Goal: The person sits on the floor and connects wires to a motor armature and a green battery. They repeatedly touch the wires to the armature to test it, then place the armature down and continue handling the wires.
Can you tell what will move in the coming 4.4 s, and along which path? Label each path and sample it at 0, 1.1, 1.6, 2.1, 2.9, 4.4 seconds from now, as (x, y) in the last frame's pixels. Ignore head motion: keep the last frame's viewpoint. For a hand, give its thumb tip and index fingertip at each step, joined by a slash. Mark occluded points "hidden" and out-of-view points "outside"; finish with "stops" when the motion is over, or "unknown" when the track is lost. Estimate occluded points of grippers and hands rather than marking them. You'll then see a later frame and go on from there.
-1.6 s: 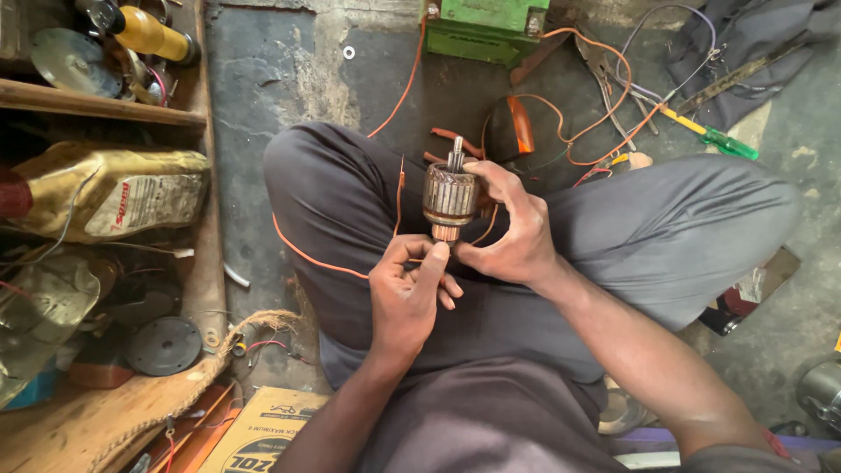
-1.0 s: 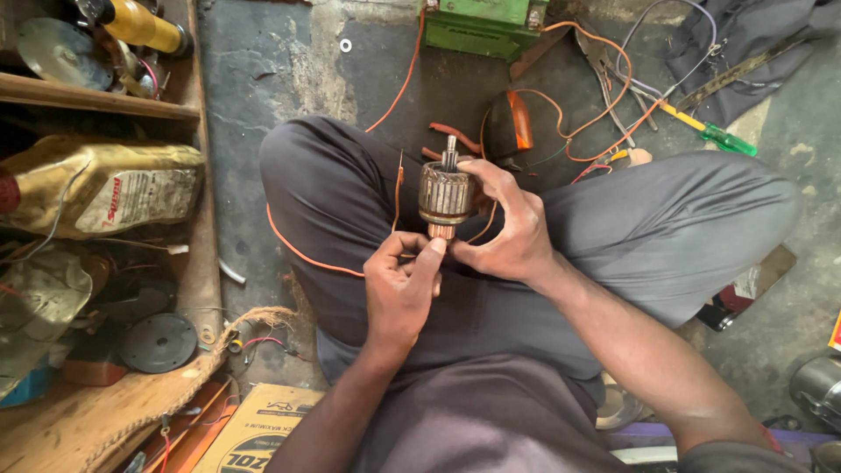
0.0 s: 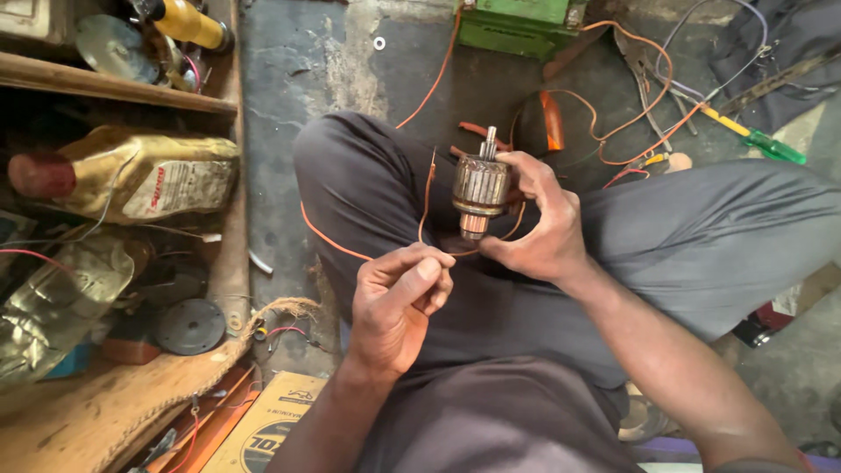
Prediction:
motor armature: (481, 187) (478, 188) (479, 187) (477, 189) (477, 187) (466, 209)
left hand: (430, 266)/(444, 264) (440, 245)/(442, 235) (467, 237)/(459, 213) (470, 238)/(470, 213) (469, 234)/(469, 213) (448, 249)/(445, 218)
right hand: (479, 233)/(506, 153) (479, 234)/(506, 153) (474, 230)/(506, 155) (473, 231)/(504, 156) (473, 228)/(502, 157) (460, 252)/(500, 189)

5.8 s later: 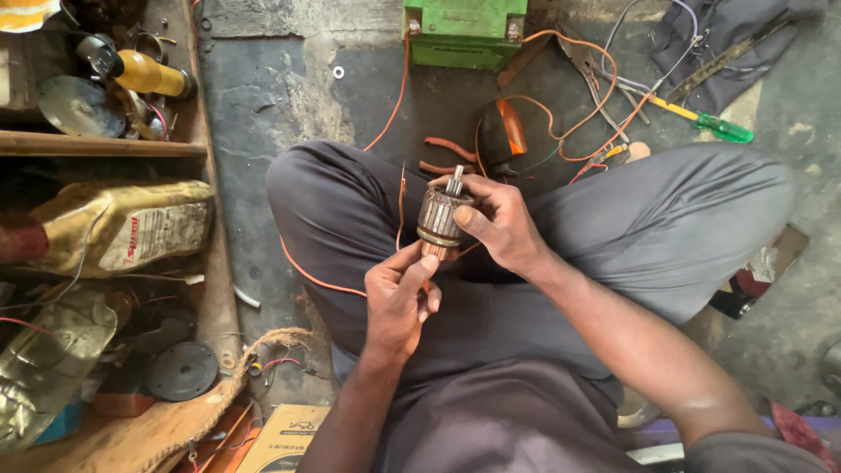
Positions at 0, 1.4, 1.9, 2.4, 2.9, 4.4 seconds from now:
motor armature: (443, 217) (368, 215) (369, 203) (367, 200) (375, 200) (378, 201)
orange battery wire: (304, 273) (287, 269) (283, 277) stops
orange test lead wire: (467, 250) (467, 250) (460, 301) (434, 339) (416, 344) (428, 334)
left hand: (430, 258)/(442, 238) (354, 259)/(370, 243) (358, 244)/(372, 228) (359, 239)/(372, 223) (368, 241)/(378, 224) (368, 241)/(378, 226)
right hand: (458, 215)/(436, 190) (412, 212)/(421, 192) (433, 207)/(433, 185) (416, 236)/(407, 224) (393, 251)/(399, 241) (393, 254)/(401, 243)

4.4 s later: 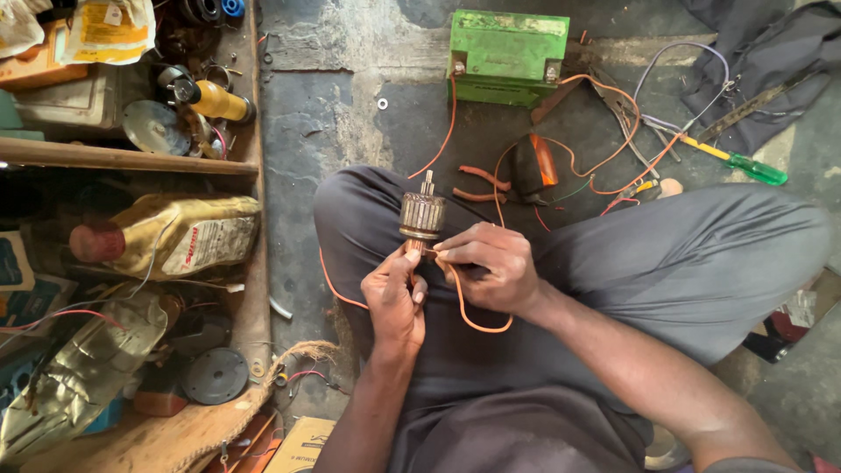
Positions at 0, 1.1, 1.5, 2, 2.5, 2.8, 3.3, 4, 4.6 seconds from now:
motor armature: (422, 217) (419, 216) (419, 215) (420, 215) (419, 215) (419, 214) (422, 215) (454, 230) (507, 198)
orange test lead wire: (484, 328) (486, 331) (485, 327) (489, 330) (488, 330) (494, 332) (500, 268) (469, 283) (469, 283)
left hand: (411, 254)/(420, 240) (406, 253)/(421, 241) (406, 252)/(420, 243) (406, 251)/(421, 241) (407, 252)/(423, 243) (407, 252)/(422, 241) (408, 253)/(422, 241) (437, 269)/(442, 245) (446, 275)/(443, 240)
right hand: (437, 265)/(446, 255) (440, 267)/(446, 257) (440, 262)/(449, 254) (441, 264)/(451, 257) (442, 267)/(450, 258) (448, 270)/(455, 262) (505, 206)/(501, 196) (457, 259)/(447, 209) (502, 215)/(498, 179)

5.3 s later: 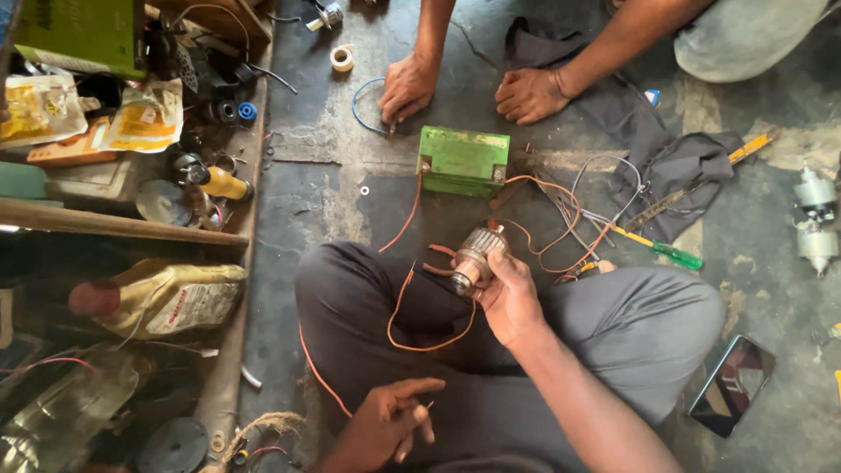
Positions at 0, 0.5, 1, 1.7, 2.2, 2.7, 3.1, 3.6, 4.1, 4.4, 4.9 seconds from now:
motor armature: (478, 258) (484, 256) (489, 253) (488, 254) (471, 264) (467, 260) (480, 262) (499, 255) (494, 252) stops
orange battery wire: (313, 368) (316, 380) (302, 364) (220, 289) (229, 269) (230, 264) (345, 316) (324, 305) (342, 297) stops
left hand: (424, 410)/(440, 384) (417, 428)/(427, 405) (238, 461)/(227, 402) (32, 314)/(9, 284) (162, 285)/(149, 263) (183, 301)/(172, 280) (176, 311)/(164, 287) (451, 291)/(451, 276) (467, 293)/(466, 294) (466, 289)/(461, 289) (462, 286)/(459, 291)
right hand: (498, 251)/(475, 247) (505, 244)/(476, 246) (510, 242)/(489, 228) (506, 246)/(485, 245) (479, 258)/(461, 257) (480, 253)/(462, 258) (496, 252)/(474, 252) (509, 254)/(494, 243) (501, 259)/(493, 234) (493, 260)/(490, 235) (489, 262)/(488, 237)

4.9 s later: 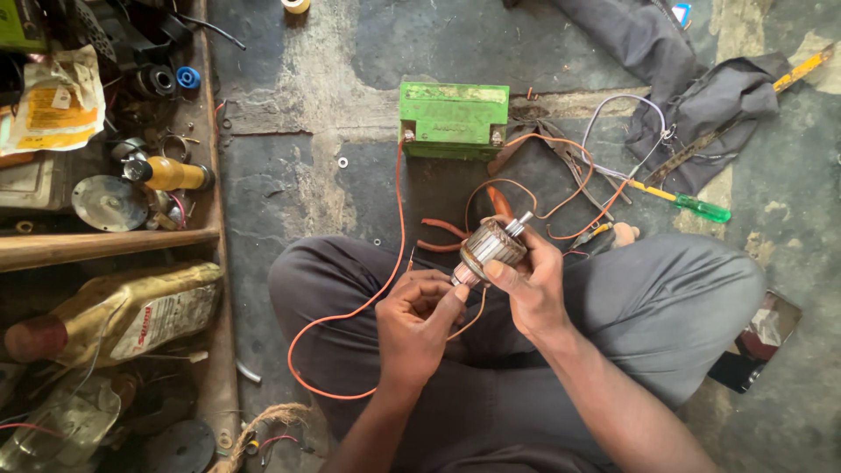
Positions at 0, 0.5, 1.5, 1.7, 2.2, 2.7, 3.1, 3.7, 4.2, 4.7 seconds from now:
motor armature: (491, 250) (493, 254) (495, 261) (495, 265) (495, 263) (490, 266) (489, 267) (485, 268) (478, 269) (453, 273)
left hand: (460, 291)/(457, 295) (460, 293)/(455, 293) (468, 309)/(459, 275) (467, 304)/(459, 275) (466, 302)/(458, 276) (464, 303)/(462, 278) (463, 301)/(463, 280) (462, 301)/(460, 278) (460, 302)/(468, 281) (438, 302)/(447, 281)
right hand: (491, 268)/(488, 225) (490, 275)/(488, 230) (502, 279)/(490, 235) (503, 284)/(490, 237) (498, 286)/(487, 237) (486, 291)/(484, 246) (481, 291)/(482, 243) (478, 292)/(480, 244) (468, 294)/(474, 254) (440, 315)/(452, 237)

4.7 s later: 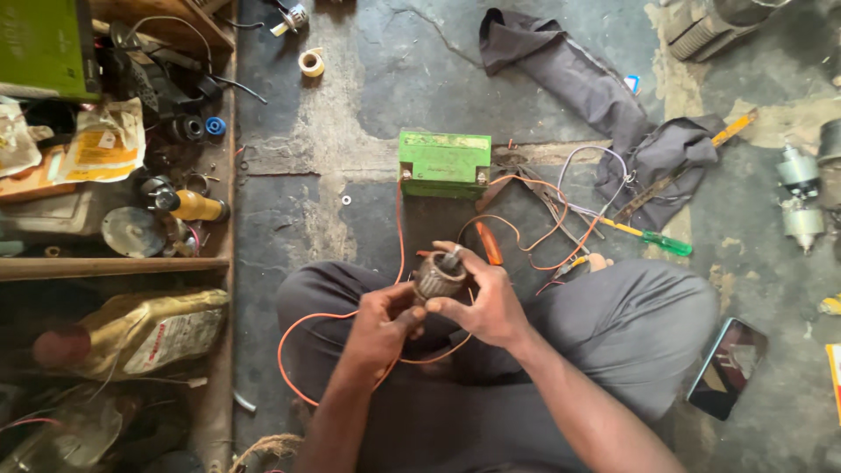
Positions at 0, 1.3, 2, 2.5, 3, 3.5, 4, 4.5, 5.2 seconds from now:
motor armature: (440, 279) (421, 245) stops
orange test lead wire: (431, 360) (486, 359) (480, 356) (477, 360) (476, 361) (480, 359) (484, 361) (488, 359) (492, 356)
left hand: (428, 308)/(435, 291) (423, 278)/(433, 266) stops
right hand: (428, 307)/(438, 246) (461, 287)/(456, 289) (454, 288)/(455, 289) (457, 289)/(454, 289) (460, 293)/(453, 293) (457, 292)/(457, 291) (459, 293)/(460, 292) stops

